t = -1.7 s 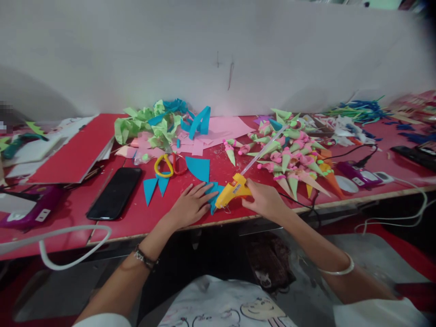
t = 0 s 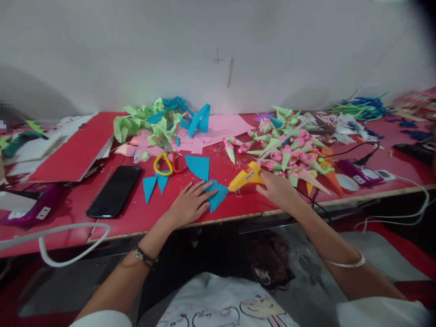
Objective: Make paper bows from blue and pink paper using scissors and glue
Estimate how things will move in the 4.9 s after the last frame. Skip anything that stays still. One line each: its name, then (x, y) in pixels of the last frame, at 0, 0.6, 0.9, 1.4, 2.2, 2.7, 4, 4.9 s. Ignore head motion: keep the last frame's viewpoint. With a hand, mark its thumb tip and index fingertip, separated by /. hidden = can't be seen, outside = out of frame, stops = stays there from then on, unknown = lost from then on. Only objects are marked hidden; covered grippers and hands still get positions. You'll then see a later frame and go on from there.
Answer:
yellow hot glue gun: (249, 176) (253, 172) (257, 163) (252, 164) stops
left hand: (209, 203)/(218, 192) (209, 203)/(218, 192) (208, 203)/(216, 189) (200, 203)/(208, 196) (193, 202)/(206, 193) (191, 200)/(201, 188) (222, 225)/(219, 204) (216, 221)/(219, 204)
right hand: (259, 184)/(258, 177) (263, 180)/(263, 173) (256, 175)/(263, 168) (261, 185)/(258, 183) (232, 203)/(214, 194) (228, 202)/(211, 195) (225, 204)/(216, 195) (228, 203)/(221, 194)

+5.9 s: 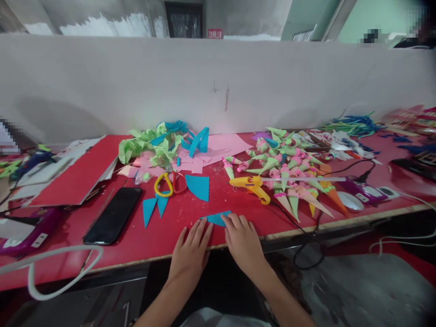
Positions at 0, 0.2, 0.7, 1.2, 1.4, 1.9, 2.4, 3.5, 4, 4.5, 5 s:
left hand: (204, 245)/(212, 225) (203, 246)/(212, 226) (188, 225)/(188, 219) (171, 217)/(174, 229) (176, 216)/(177, 228) (189, 217)/(186, 213) (210, 212)/(213, 214) (196, 207)/(195, 212) (191, 202)/(192, 216) (184, 200)/(185, 214) (171, 195)/(171, 210)
right hand: (229, 228)/(222, 216) (229, 228)/(222, 217) (229, 227)/(222, 217) (219, 222)/(215, 211) (219, 222)/(216, 212) (220, 216)/(215, 206) (216, 214)/(211, 204) (210, 212)/(209, 214) stops

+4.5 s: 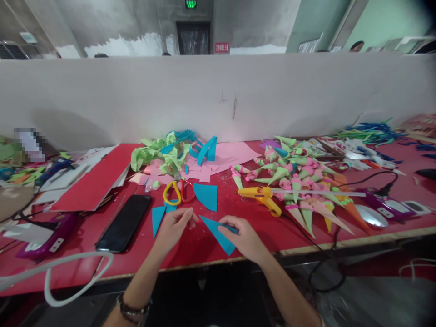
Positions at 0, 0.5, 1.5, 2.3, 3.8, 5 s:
left hand: (193, 210)/(195, 224) (181, 205)/(180, 220) (197, 216)/(196, 235) (206, 224)/(206, 211) (189, 210)/(190, 218) (203, 213)/(200, 223)
right hand: (219, 227)/(217, 229) (220, 225)/(218, 228) (217, 225)/(215, 228) (217, 227)/(213, 228) (223, 222)/(220, 225) (225, 223)/(222, 222)

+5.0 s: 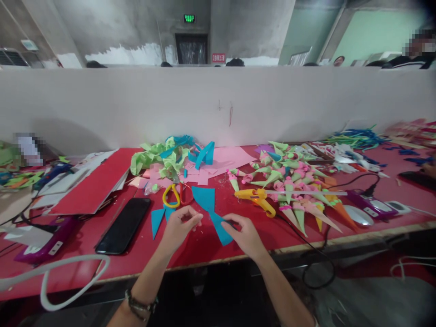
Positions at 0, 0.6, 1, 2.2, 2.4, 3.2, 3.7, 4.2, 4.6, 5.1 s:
folded blue paper cone: (221, 227) (222, 227) (220, 228) (200, 231) (200, 231) (200, 230) (203, 229) (207, 230) (204, 227) (198, 236)
left hand: (201, 213)/(198, 223) (193, 209)/(195, 218) (188, 211)/(189, 221) (173, 216)/(175, 229) (176, 216)/(178, 225) (180, 218)/(183, 222) (181, 216)/(180, 219) (155, 178)/(157, 176) (178, 201)/(186, 206) (189, 222)/(188, 231)
right hand: (222, 223)/(219, 222) (221, 220)/(219, 223) (220, 222)/(217, 225) (198, 224)/(195, 227) (199, 224)/(196, 227) (198, 222)/(195, 226) (200, 221)/(198, 225) (205, 222)/(203, 225) (201, 220)/(199, 223) (192, 228)/(191, 231)

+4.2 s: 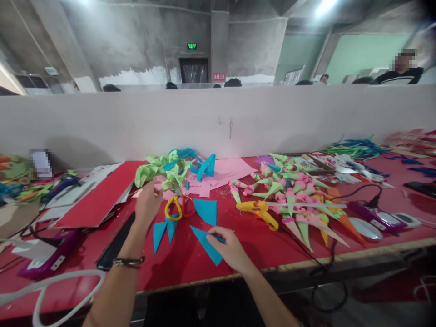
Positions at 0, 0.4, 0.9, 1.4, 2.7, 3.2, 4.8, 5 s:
folded blue paper cone: (210, 244) (206, 242) (200, 251) (209, 244) (184, 230) (151, 222) (170, 186) (168, 183)
yellow-handled scissors: (179, 205) (179, 205) (179, 205) (179, 205) (179, 205) (178, 204) (218, 223) (212, 225)
left hand: (159, 191)/(161, 190) (181, 214)/(188, 219) (192, 236)/(191, 246) (181, 230)/(173, 248) (177, 225)/(174, 235) (148, 224)/(145, 229) (181, 184)/(181, 192) (178, 180)/(180, 196)
right hand: (208, 236)/(206, 240) (203, 234)/(201, 237) (195, 243)/(193, 246) (203, 238)/(203, 242) (184, 213)/(184, 220) (175, 207)/(181, 203) (211, 239)/(206, 219) (207, 249)/(207, 215)

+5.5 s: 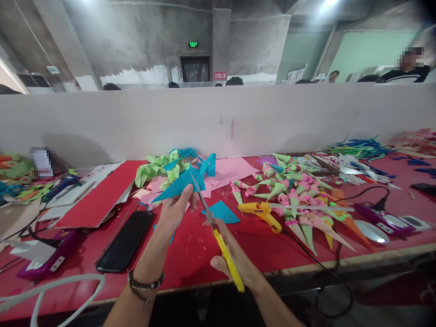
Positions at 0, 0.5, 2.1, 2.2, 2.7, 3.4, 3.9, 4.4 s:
folded blue paper cone: (180, 185) (185, 188) (182, 169) (180, 177) (163, 183) (165, 186) hidden hidden
yellow-handled scissors: (215, 230) (220, 229) (227, 231) (230, 233) (229, 232) (227, 236) (234, 231) (226, 226)
blue quarter-circle paper: (223, 213) (223, 213) (223, 213) (223, 213) (223, 213) (223, 213) (211, 221) (204, 220)
left hand: (192, 185)/(195, 201) (199, 188)/(202, 204) (188, 169)/(185, 170) (188, 178)/(184, 176) (171, 185)/(171, 188) (185, 223)/(194, 211) (208, 237)/(209, 223) (208, 234)/(202, 219)
right hand: (206, 260)/(209, 215) (212, 239)/(209, 222) (224, 231)/(223, 246) (227, 230)/(225, 246) (223, 231)/(225, 247) (222, 236)/(224, 250) (229, 228)/(228, 244) (219, 224)/(222, 234)

